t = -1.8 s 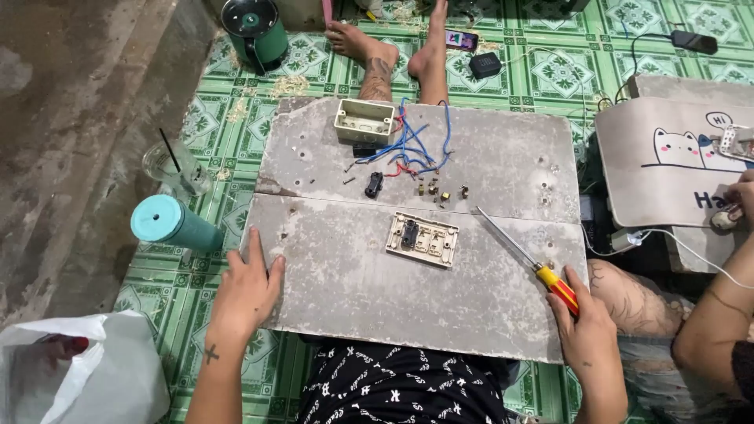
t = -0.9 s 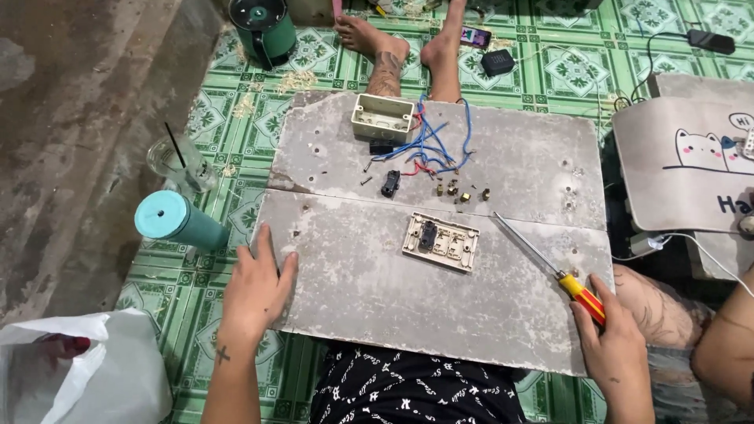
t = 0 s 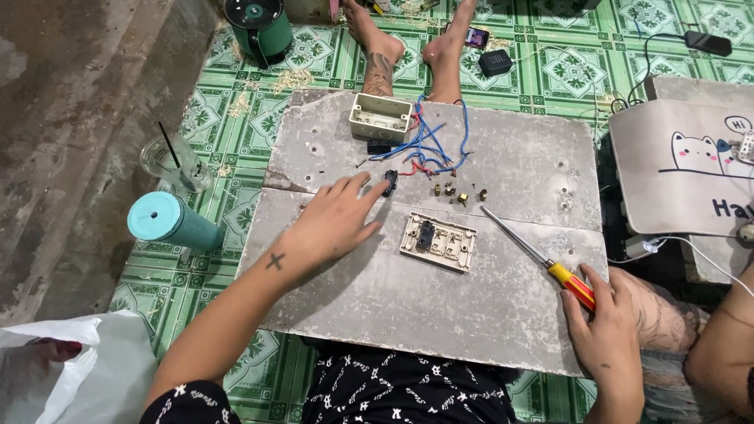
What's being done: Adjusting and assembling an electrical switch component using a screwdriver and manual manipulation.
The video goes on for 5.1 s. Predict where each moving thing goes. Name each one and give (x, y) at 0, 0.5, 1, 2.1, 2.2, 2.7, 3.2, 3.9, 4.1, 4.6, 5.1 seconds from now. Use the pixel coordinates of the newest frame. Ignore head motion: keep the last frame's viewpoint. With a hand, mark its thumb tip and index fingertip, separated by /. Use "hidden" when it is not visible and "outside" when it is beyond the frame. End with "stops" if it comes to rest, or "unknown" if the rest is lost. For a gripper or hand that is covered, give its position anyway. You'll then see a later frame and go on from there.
red and yellow screwdriver: (548, 264) (548, 264) (548, 264) (568, 271) (575, 261) (516, 228) (453, 204) (432, 204) (438, 202) stops
left hand: (379, 222)/(383, 179) (395, 147)/(391, 144) (394, 139)/(402, 133) (434, 205)/(431, 196) (434, 206)/(429, 196) (413, 250)/(433, 223) (403, 245)/(418, 223) (405, 251)/(417, 220) stops
right hand: (565, 296)/(585, 269) (565, 295)/(584, 267) (564, 295)/(584, 266) (587, 297)/(614, 273) (598, 283)/(620, 264) (516, 241)/(532, 211) (443, 215)/(453, 201) (425, 206)/(431, 190) (438, 205)/(431, 163) (435, 210)/(414, 184) (432, 210)/(420, 174)

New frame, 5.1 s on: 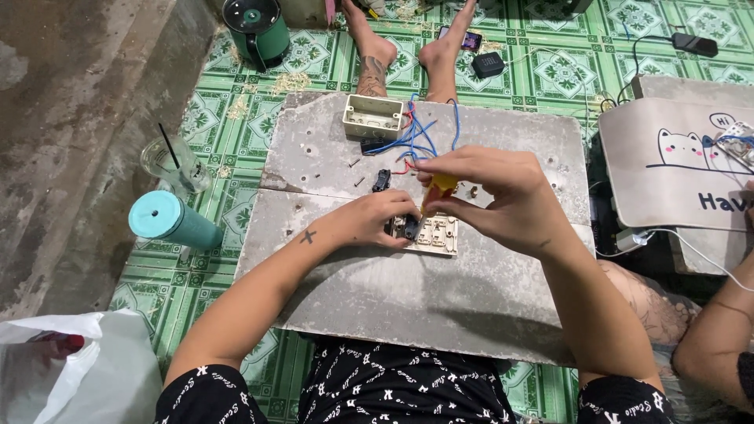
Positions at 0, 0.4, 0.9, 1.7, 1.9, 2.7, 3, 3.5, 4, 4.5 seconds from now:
red and yellow screwdriver: (436, 193) (441, 198) (439, 202) (437, 201) (440, 201) (440, 195) (452, 189) (445, 192) stops
right hand: (428, 200)/(417, 165) (428, 205)/(413, 178) (428, 212)/(407, 171) (444, 195)/(414, 165) (453, 201)/(413, 173) (435, 204)/(417, 157) (465, 183)/(436, 130) (458, 190)/(418, 148) (453, 191)/(413, 151) (452, 189)/(411, 155)

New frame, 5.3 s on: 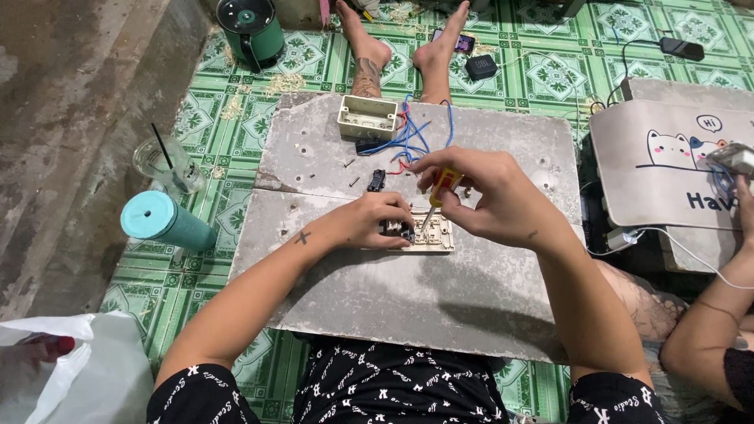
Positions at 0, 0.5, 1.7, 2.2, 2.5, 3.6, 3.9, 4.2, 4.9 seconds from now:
red and yellow screwdriver: (438, 194) (441, 194) (438, 195) (439, 193) (440, 193) (519, 150) (498, 160) (478, 177) (486, 187)
right hand: (450, 192)/(414, 166) (449, 192)/(415, 167) (447, 192)/(414, 168) (447, 190)/(415, 167) (451, 188)/(422, 165) (526, 159)/(543, 137) (506, 182)/(511, 172) (491, 211)/(491, 198) (425, 232)/(424, 222)

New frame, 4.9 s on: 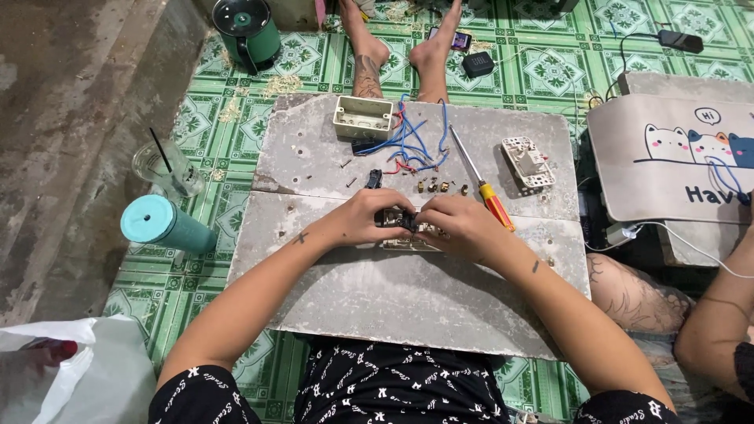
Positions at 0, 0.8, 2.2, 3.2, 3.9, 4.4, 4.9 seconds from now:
small black switch module: (403, 219) (397, 221) (405, 218) (412, 207) (404, 200) (401, 210) (401, 203)
left hand: (407, 234)/(413, 213) (405, 234)/(411, 217) (410, 229)/(408, 210) (411, 213)/(420, 207) (408, 213)/(411, 184) (406, 219)/(405, 199) (395, 195)/(411, 194)
right hand: (423, 232)/(422, 221) (422, 231)/(412, 229) (419, 235)/(415, 230) (419, 218)/(413, 204) (436, 202)/(422, 199) (447, 202)/(436, 197) (439, 207)/(433, 201)

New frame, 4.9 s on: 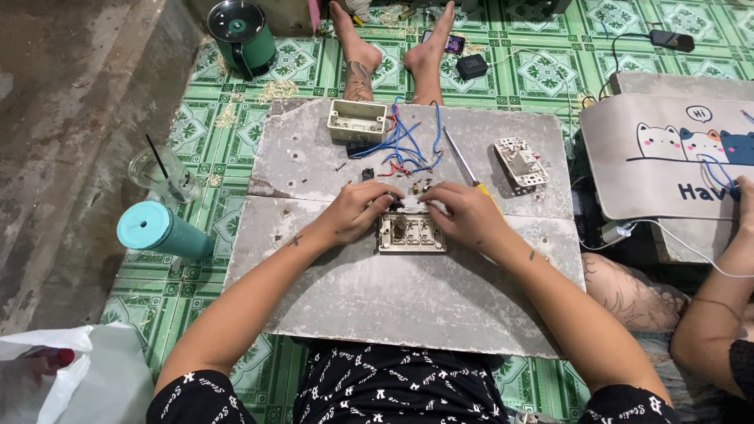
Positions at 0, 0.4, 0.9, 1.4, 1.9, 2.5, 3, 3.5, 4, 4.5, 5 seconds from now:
white switch panel with dimmer knob: (521, 163) (521, 163) (521, 163) (521, 163) (515, 156) (478, 158) (446, 185) (438, 192) (422, 206) (413, 218) (415, 209)
left hand: (389, 196)/(405, 195) (400, 218)/(409, 195) (402, 227)/(412, 192) (397, 215)/(405, 193) (396, 226)/(406, 209) (403, 216)/(416, 189) (409, 216)/(397, 163) (413, 229)/(428, 202) (409, 222)/(409, 211) (408, 225)/(394, 223) (405, 220)/(391, 224)
right hand: (432, 207)/(426, 201) (415, 212)/(413, 208) (417, 212)/(415, 205) (420, 219)/(417, 213) (507, 165)/(528, 133) (471, 178)/(493, 121) (458, 196)/(458, 139) (466, 188)/(436, 160) (410, 240)/(433, 167) (405, 239)/(420, 186) (406, 234)/(427, 181)

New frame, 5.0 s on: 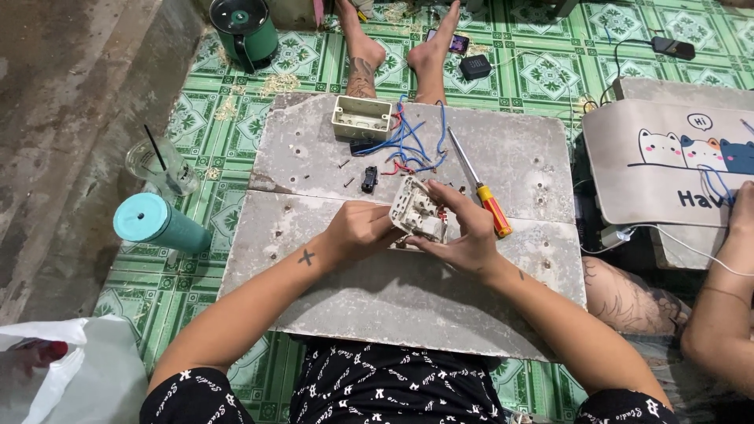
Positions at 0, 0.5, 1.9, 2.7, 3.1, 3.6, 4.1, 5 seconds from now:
white switch panel with dimmer knob: (419, 210) (418, 213) (441, 201) (420, 230) (414, 233) (411, 235) (407, 231) (419, 199)
left hand: (408, 220)/(393, 224) (399, 225)/(389, 226) (412, 217)/(410, 190) (404, 228)/(409, 201) (400, 246)/(415, 202) (405, 225)/(408, 198) (414, 235)/(410, 191) (394, 189)/(407, 157)
right hand: (409, 234)/(431, 182) (412, 238)/(429, 185) (467, 200)/(435, 170) (415, 259)/(423, 181) (412, 260)/(422, 181) (408, 264)/(413, 190) (409, 263)/(417, 183) (425, 215)/(440, 166)

